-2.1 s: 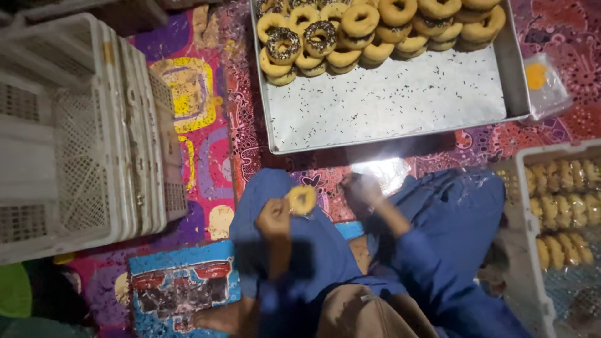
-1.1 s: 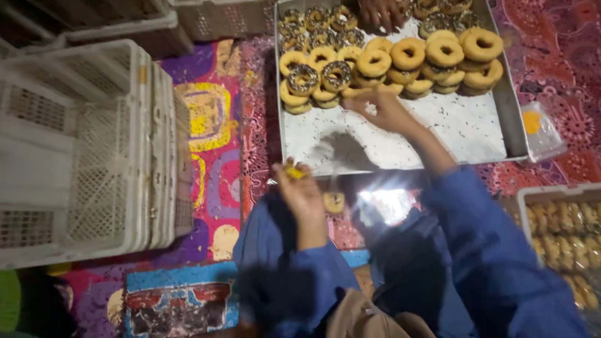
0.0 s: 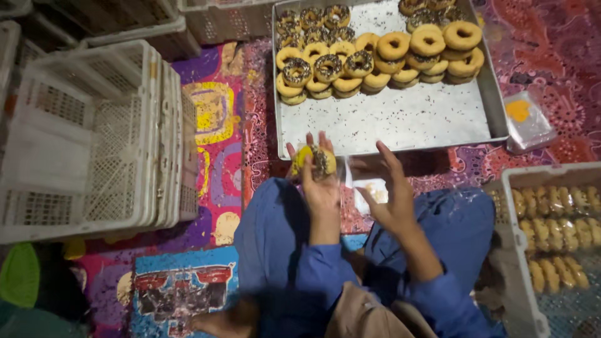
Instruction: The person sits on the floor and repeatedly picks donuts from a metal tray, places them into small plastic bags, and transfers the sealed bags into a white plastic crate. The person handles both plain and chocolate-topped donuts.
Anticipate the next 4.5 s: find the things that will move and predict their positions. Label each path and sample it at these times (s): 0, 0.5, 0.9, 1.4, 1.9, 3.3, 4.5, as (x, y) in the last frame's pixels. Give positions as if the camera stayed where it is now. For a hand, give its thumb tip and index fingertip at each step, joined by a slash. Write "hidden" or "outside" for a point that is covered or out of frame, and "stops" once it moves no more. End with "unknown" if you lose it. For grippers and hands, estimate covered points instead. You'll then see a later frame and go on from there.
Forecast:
chocolate sprinkle donut: (316, 163) (370, 211) (360, 200) (352, 198) (328, 211) (324, 186) (324, 186)
chocolate sprinkle donut: (393, 45) (393, 45) (393, 45) (393, 45) (393, 45) (393, 45) (358, 183)
clear plastic bag with yellow logo: (314, 162) (372, 209) (361, 200) (353, 198) (330, 206) (328, 188) hidden
clear plastic bag with yellow logo: hidden hidden hidden hidden hidden (457, 184) (352, 172)
left hand: (317, 161)/(321, 142) (366, 209)/(361, 198) (356, 215)/(356, 207) (352, 218)/(351, 209) (316, 173)/(313, 178) (426, 217)/(424, 202) (321, 161)/(327, 147)
right hand: (351, 182)/(372, 149) (390, 202)/(383, 176) (366, 223)/(366, 212) (369, 228)/(364, 217) (362, 188)/(359, 177) (415, 218)/(426, 187) (361, 194)/(399, 146)

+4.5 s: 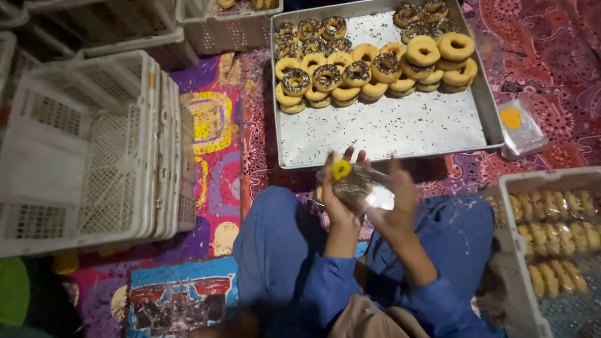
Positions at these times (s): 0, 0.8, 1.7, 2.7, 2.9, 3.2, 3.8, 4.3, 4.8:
bagged donut: hidden hidden hidden (337, 211) (404, 244) (596, 279) (589, 271) stops
chocolate sprinkle donut: (321, 195) hidden hidden (340, 205) (409, 235) outside outside stops
chocolate sprinkle donut: (359, 191) (390, 238) (321, 209) (346, 198) (415, 225) outside outside stops
clear plastic bag with yellow logo: hidden hidden hidden (339, 205) (407, 235) outside outside stops
clear plastic bag with yellow logo: (353, 180) (389, 231) (322, 203) (344, 199) (413, 225) outside outside stops
clear plastic bag with yellow logo: hidden hidden hidden (378, 199) (378, 199) (378, 199) (378, 199) (371, 204) (422, 212)
left hand: (321, 169)/(326, 155) (375, 199)/(371, 195) (303, 174)/(302, 178) (328, 188)/(334, 185) (378, 226)/(386, 210) (355, 220)/(361, 207) (263, 211)/(277, 206) (294, 218)/(307, 213) (415, 215)/(415, 210)
right hand: (361, 201)/(398, 154) (402, 207)/(396, 167) (348, 188)/(345, 180) (331, 210)/(349, 183) (391, 251)/(413, 216) (574, 271)/outside (496, 223)/(523, 210) (349, 178)/(348, 152) (405, 228)/(397, 210)

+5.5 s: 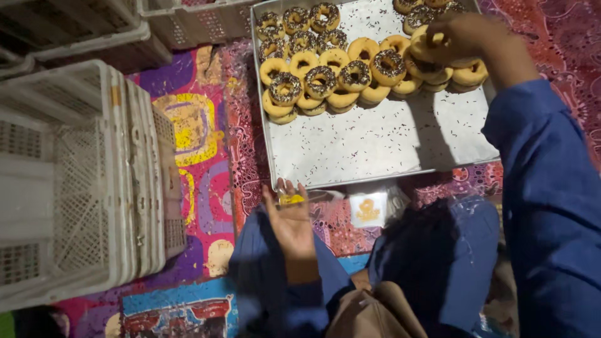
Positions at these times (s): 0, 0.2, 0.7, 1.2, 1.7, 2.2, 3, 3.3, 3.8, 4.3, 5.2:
chocolate sprinkle donut: (430, 43) (426, 41) (433, 41) (390, 221) (397, 222) (352, 219) (401, 239) (404, 262) (402, 252) (321, 250) (327, 202)
clear plastic bag with yellow logo: (300, 198) (324, 204) (342, 213) (360, 203) (370, 205) (338, 215) (397, 230) (403, 251) (396, 246) (322, 239) (327, 202)
left hand: (268, 197)/(267, 185) (289, 196)/(288, 181) (309, 196)/(314, 183) (332, 191)/(334, 170) (322, 186)/(330, 173) (352, 208)/(353, 168) (369, 215)/(365, 185) (417, 235)/(399, 222) (388, 257)/(389, 251) (302, 210)/(305, 209) (330, 197)/(319, 185)
right hand: (422, 65)/(428, 42) (415, 65)/(415, 37) (427, 56)/(432, 21) (382, 230)/(439, 188) (387, 228)/(451, 176) (381, 212)/(420, 179) (400, 222)/(394, 185) (435, 227)/(438, 189) (401, 254)/(401, 241) (392, 202)/(386, 174) (353, 186)/(351, 176)

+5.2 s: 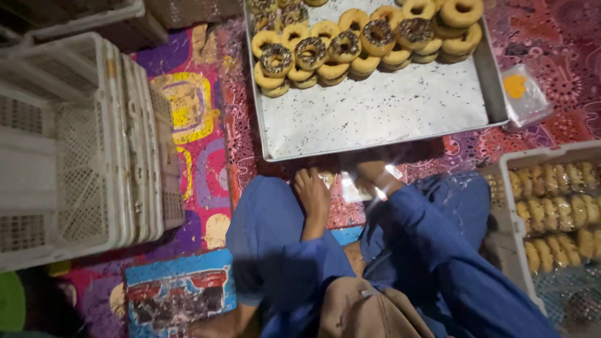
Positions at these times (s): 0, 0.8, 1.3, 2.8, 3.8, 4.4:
chocolate sprinkle donut: (461, 9) (457, 12) (390, 146) (374, 213) hidden (358, 209)
clear plastic bag with yellow logo: (364, 184) (303, 163) (326, 144) (372, 205) (341, 218) (358, 209)
left hand: (325, 175)/(315, 163) (281, 152)/(284, 146) (303, 142)/(311, 133) (371, 223)/(371, 216) (327, 222)/(324, 218) (315, 200)/(312, 196)
right hand: (349, 165)/(347, 156) (421, 43)/(441, 7) (391, 165)/(431, 106) (384, 221)/(382, 216) (362, 224)/(352, 213) (405, 175)/(402, 165)

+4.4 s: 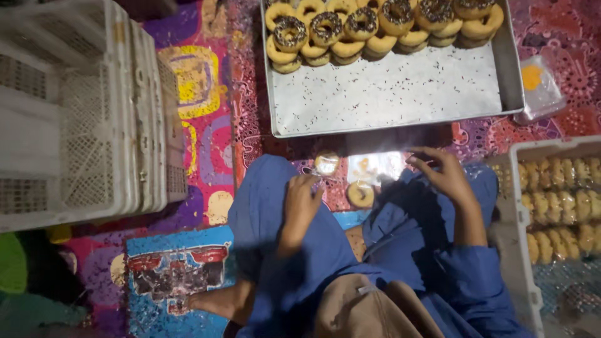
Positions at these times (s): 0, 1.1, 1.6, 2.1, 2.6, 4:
chocolate sprinkle donut: (361, 194) (358, 190) (356, 211) (314, 202) (293, 198) (319, 154)
clear plastic bag with yellow logo: (361, 194) (358, 189) (356, 206) (314, 195) (293, 200) (319, 154)
clear plastic bag with yellow logo: (374, 167) (374, 167) (374, 167) (374, 167) (374, 167) (393, 149)
left hand: (318, 184)/(316, 180) (339, 212)/(348, 184) (346, 198)/(347, 189) (295, 164)/(302, 163) (277, 192)/(275, 198) (367, 139)/(371, 123)
right hand: (411, 163)/(408, 153) (361, 183)/(351, 160) (366, 185)/(365, 185) (322, 172)/(325, 175) (309, 189)/(310, 199) (385, 171)/(385, 138)

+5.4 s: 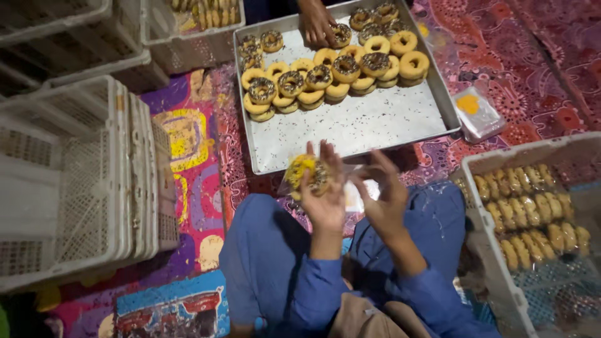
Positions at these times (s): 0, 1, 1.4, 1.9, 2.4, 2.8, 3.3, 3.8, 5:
chocolate sprinkle donut: (310, 198) (310, 198) (310, 198) (310, 198) (310, 198) (310, 206) (310, 215) (387, 279) (482, 297)
chocolate sprinkle donut: (300, 189) (300, 189) (300, 189) (300, 189) (300, 189) (301, 191) (311, 209) (391, 268) (491, 296)
chocolate sprinkle donut: (309, 177) (341, 218) (284, 244) (280, 250) (292, 247) (306, 199) (313, 206) (389, 261) (501, 292)
clear plastic bag with yellow logo: (310, 198) (310, 198) (310, 198) (310, 198) (310, 198) (310, 206) (310, 215) (387, 279) (482, 297)
clear plastic bag with yellow logo: (300, 189) (300, 189) (300, 189) (300, 189) (300, 189) (301, 191) (311, 209) (391, 268) (491, 296)
clear plastic bag with yellow logo: (309, 175) (341, 218) (285, 242) (282, 252) (294, 250) (307, 200) (313, 206) (387, 262) (501, 292)
left hand: (312, 174)/(313, 146) (337, 231)/(338, 218) (273, 219)/(274, 217) (266, 249)/(265, 248) (275, 240)/(274, 246) (306, 180)/(296, 190) (316, 184)/(317, 191) (392, 277)/(392, 231) (324, 223)/(330, 215)
right hand: (350, 188)/(372, 154) (340, 237)/(342, 225) (367, 218)/(365, 207) (299, 249)/(300, 242) (303, 240)/(306, 247) (304, 184)/(323, 183) (305, 198)/(323, 195) (378, 283)/(398, 247) (526, 232)/(581, 227)

